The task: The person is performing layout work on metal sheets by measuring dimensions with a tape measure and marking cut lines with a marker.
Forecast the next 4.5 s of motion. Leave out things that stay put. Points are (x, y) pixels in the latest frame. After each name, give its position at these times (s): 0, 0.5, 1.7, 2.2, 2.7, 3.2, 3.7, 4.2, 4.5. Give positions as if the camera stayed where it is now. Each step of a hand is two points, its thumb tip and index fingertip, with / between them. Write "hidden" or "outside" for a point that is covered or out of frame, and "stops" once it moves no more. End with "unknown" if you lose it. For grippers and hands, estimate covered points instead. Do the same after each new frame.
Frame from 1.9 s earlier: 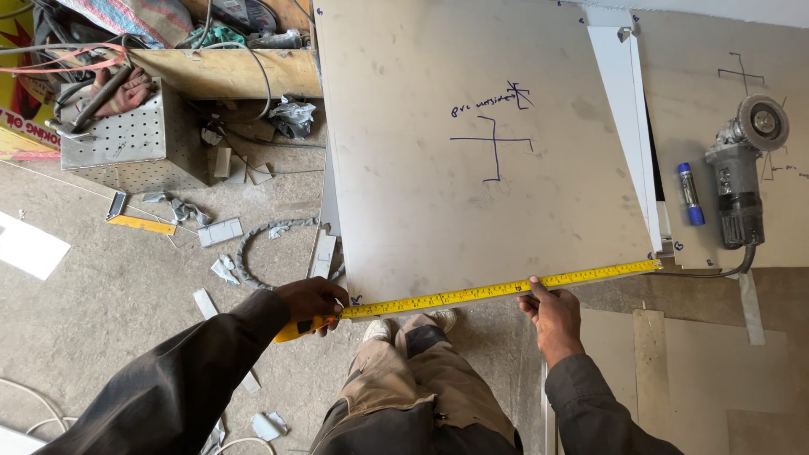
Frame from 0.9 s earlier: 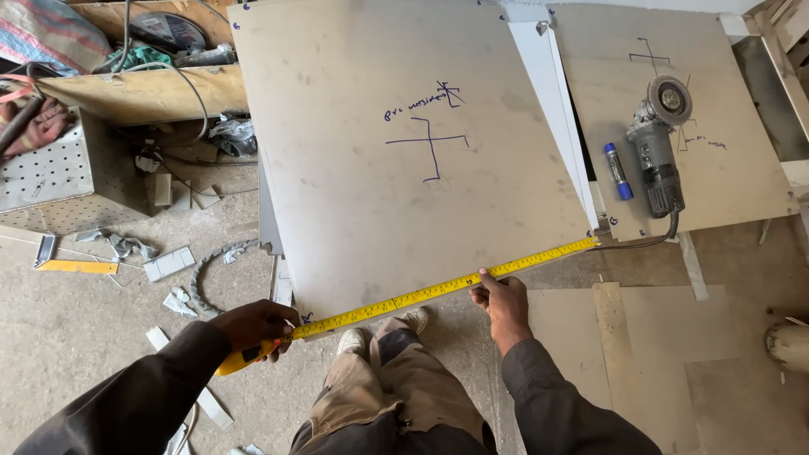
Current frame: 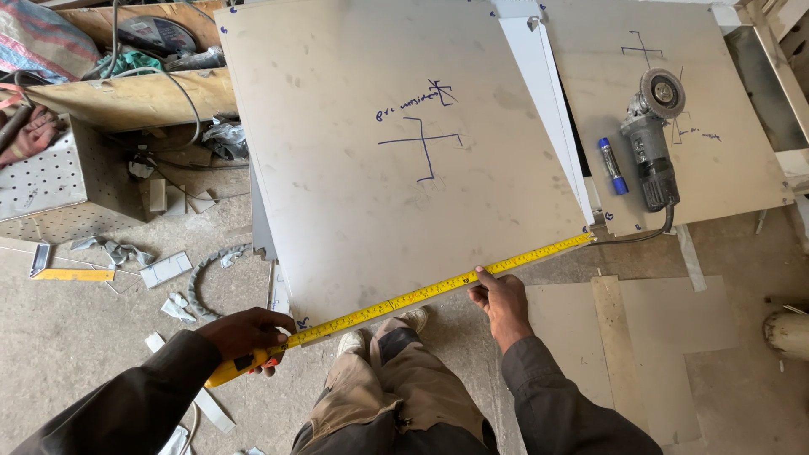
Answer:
yellow tape measure: (236, 367) (240, 378) (464, 328) (491, 337) (492, 356) (511, 383) (504, 383) stops
left hand: (284, 338)/(298, 340) (285, 343)/(282, 350) (461, 308)/(459, 311) (460, 259)/(468, 266) (460, 273)/(465, 269) (437, 267)/(462, 227) stops
right hand: (478, 268)/(475, 280) (490, 268)/(502, 295) (468, 332)/(453, 317) unknown

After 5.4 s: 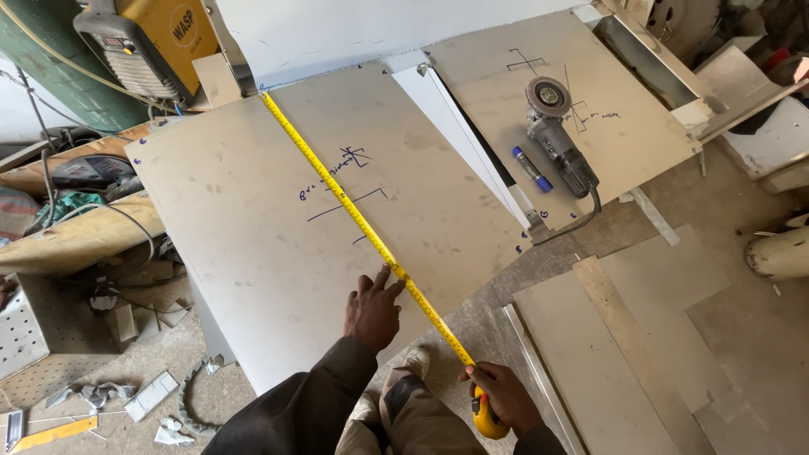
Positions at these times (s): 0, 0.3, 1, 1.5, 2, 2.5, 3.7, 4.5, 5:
yellow tape measure: (487, 415) (488, 414) (487, 414) (482, 404) (475, 410) (416, 383) (467, 176) (394, 318) (298, 405)
blue marker: (532, 169) (532, 169) (532, 169) (532, 169) (532, 169) (532, 169) (531, 154) (409, 262) (337, 325)
left hand: (396, 310)/(405, 280) (396, 310)/(404, 280) (383, 258)/(381, 259) (383, 246)/(396, 258) (448, 334)/(447, 344) (391, 270)/(413, 291) (477, 122)/(473, 134) (422, 251)/(421, 262) (354, 349)/(340, 342)
right hand: (470, 367)/(459, 382) (471, 366)/(461, 384) (463, 365)/(446, 382) (456, 352)/(438, 367) (452, 351)/(432, 361) (435, 347)/(422, 338) (527, 170)/(532, 172) (424, 309)/(442, 322) (369, 390)/(369, 364)

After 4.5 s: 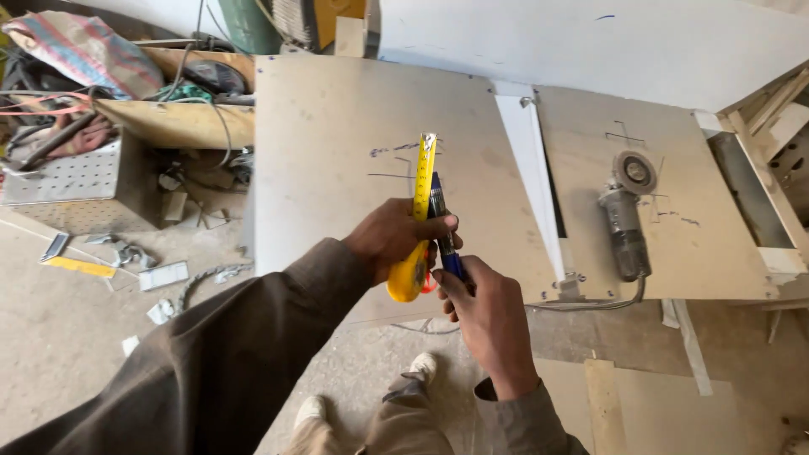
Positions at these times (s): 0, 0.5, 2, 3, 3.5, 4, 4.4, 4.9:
yellow tape measure: (408, 268) (298, 290) (232, 339) (290, 319) (328, 308) (365, 299) (378, 293) (399, 286)
blue marker: (444, 230) (343, 250) (261, 347) (437, 312) (517, 309) (573, 303) (591, 297) (611, 288)
left hand: (462, 221)/(455, 232) (367, 262)/(356, 257) (264, 306)/(261, 298) (328, 285)/(319, 277) (368, 276)/(359, 269) (404, 271)/(393, 264) (417, 267)/(406, 261) (438, 249)/(426, 255)
right hand: (439, 272)/(448, 293) (362, 304)/(372, 288) (264, 346)/(267, 335) (427, 317)/(423, 313) (500, 309)/(494, 304) (559, 305)/(550, 300) (579, 299)/(571, 293) (595, 285)/(590, 277)

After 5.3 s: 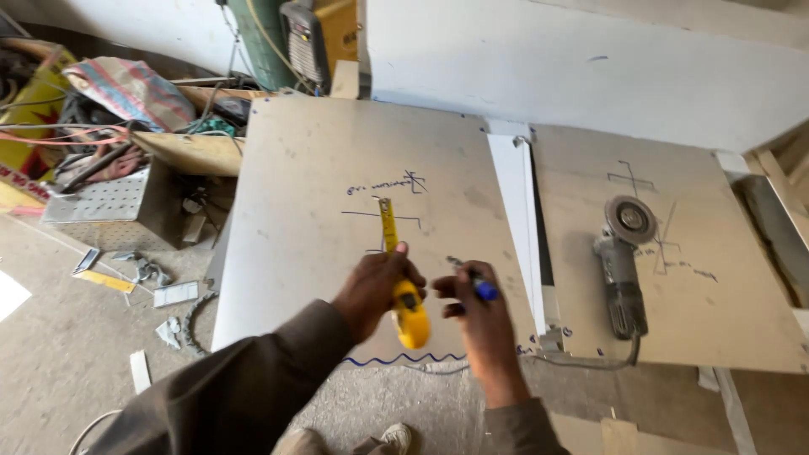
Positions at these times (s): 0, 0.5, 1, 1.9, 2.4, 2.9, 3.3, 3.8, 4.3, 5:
yellow tape measure: (410, 316) (333, 295) (205, 286) (201, 262) (166, 192) (170, 213) (162, 241) (156, 248) (155, 294) (333, 392)
blue marker: (474, 279) (347, 253) (225, 248) (238, 220) (254, 239) (189, 384) (175, 399) (167, 392) (157, 347) (371, 434)
left hand: (402, 245)/(413, 280) (311, 188)/(339, 212) (199, 113)/(227, 118) (229, 177)/(235, 201) (187, 109)/(180, 130) (253, 156)/(231, 171) (261, 203)/(234, 214) (258, 211)/(232, 223) (270, 209)/(250, 238) (386, 322)/(379, 344)
right hand: (463, 274)/(454, 274) (323, 253)/(333, 249) (207, 257)/(226, 248) (224, 201)/(234, 212) (240, 233)/(256, 228) (201, 377)/(202, 367) (179, 395)/(196, 387) (166, 375)/(192, 370) (174, 317)/(191, 301) (373, 405)/(385, 384)

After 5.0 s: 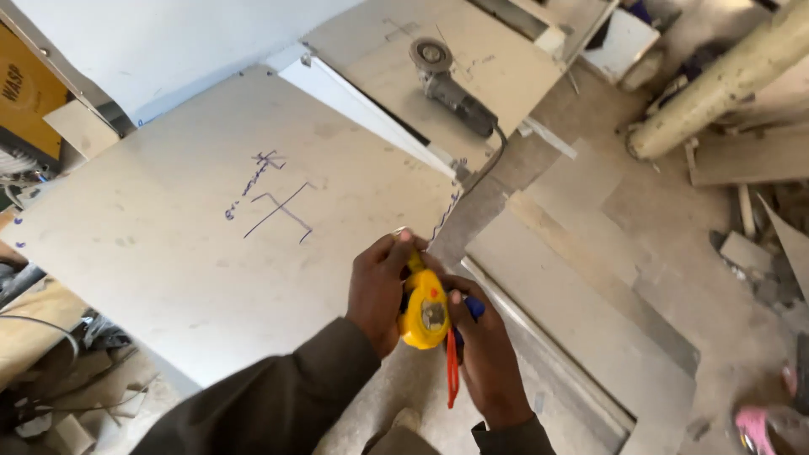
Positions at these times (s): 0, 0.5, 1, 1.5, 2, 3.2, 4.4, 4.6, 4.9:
yellow tape measure: (425, 311) (448, 283) (460, 270) (449, 267) (431, 272) outside outside outside outside
blue marker: (469, 303) (484, 190) (486, 187) (489, 182) (486, 183) (317, 439) (319, 440) (324, 438) (315, 434)
left hand: (409, 233)/(421, 250) (405, 217)/(422, 221) (419, 207)/(435, 210) (407, 208)/(423, 211) (388, 216)/(403, 218) (159, 385)/(188, 386) outside outside/(126, 454) (80, 446)/(142, 437)
right hand: (454, 288)/(440, 276) (474, 192)/(472, 191) (479, 189)/(476, 191) (482, 184)/(476, 183) (481, 185)/(477, 183) outside/(294, 445) (303, 454)/(299, 448) (309, 452)/(303, 447) (283, 445)/(283, 426)

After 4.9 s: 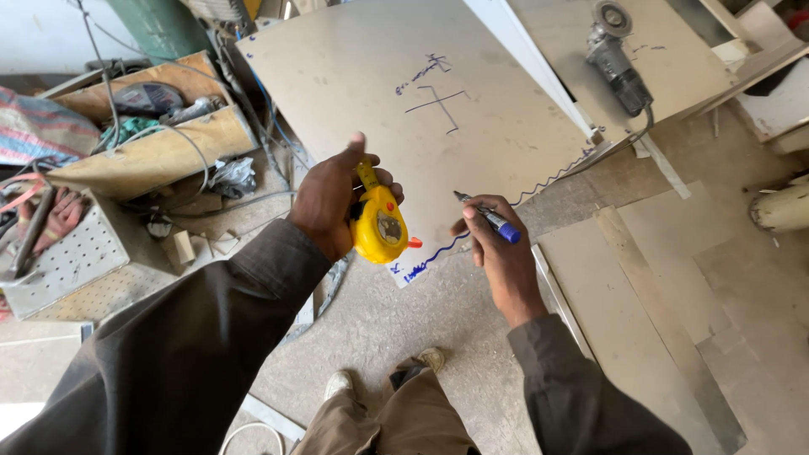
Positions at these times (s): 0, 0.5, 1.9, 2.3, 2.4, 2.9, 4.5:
yellow tape measure: (380, 226) (489, 187) (763, 91) (740, 52) (734, 39) outside (455, 232)
blue marker: (489, 217) (515, 201) (794, 105) (767, 59) (758, 49) outside (535, 273)
large marked metal sheet: (422, 116) (422, 116) (403, 114) (400, 127) (403, 125) (403, 125) hidden
gray angle grinder: (617, 61) (617, 61) (617, 61) (617, 61) (617, 61) (617, 61) (524, 260)
left hand: (359, 135)/(381, 159) (436, 160)/(422, 160) (406, 152)/(390, 156) (403, 93)/(385, 111) (467, 67)/(440, 76) outside (494, 192)/(493, 189)
right hand: (465, 214)/(462, 206) (482, 184)/(494, 176) (786, 85)/(747, 85) (755, 38)/(731, 46) (746, 30)/(727, 36) outside (528, 276)/(533, 273)

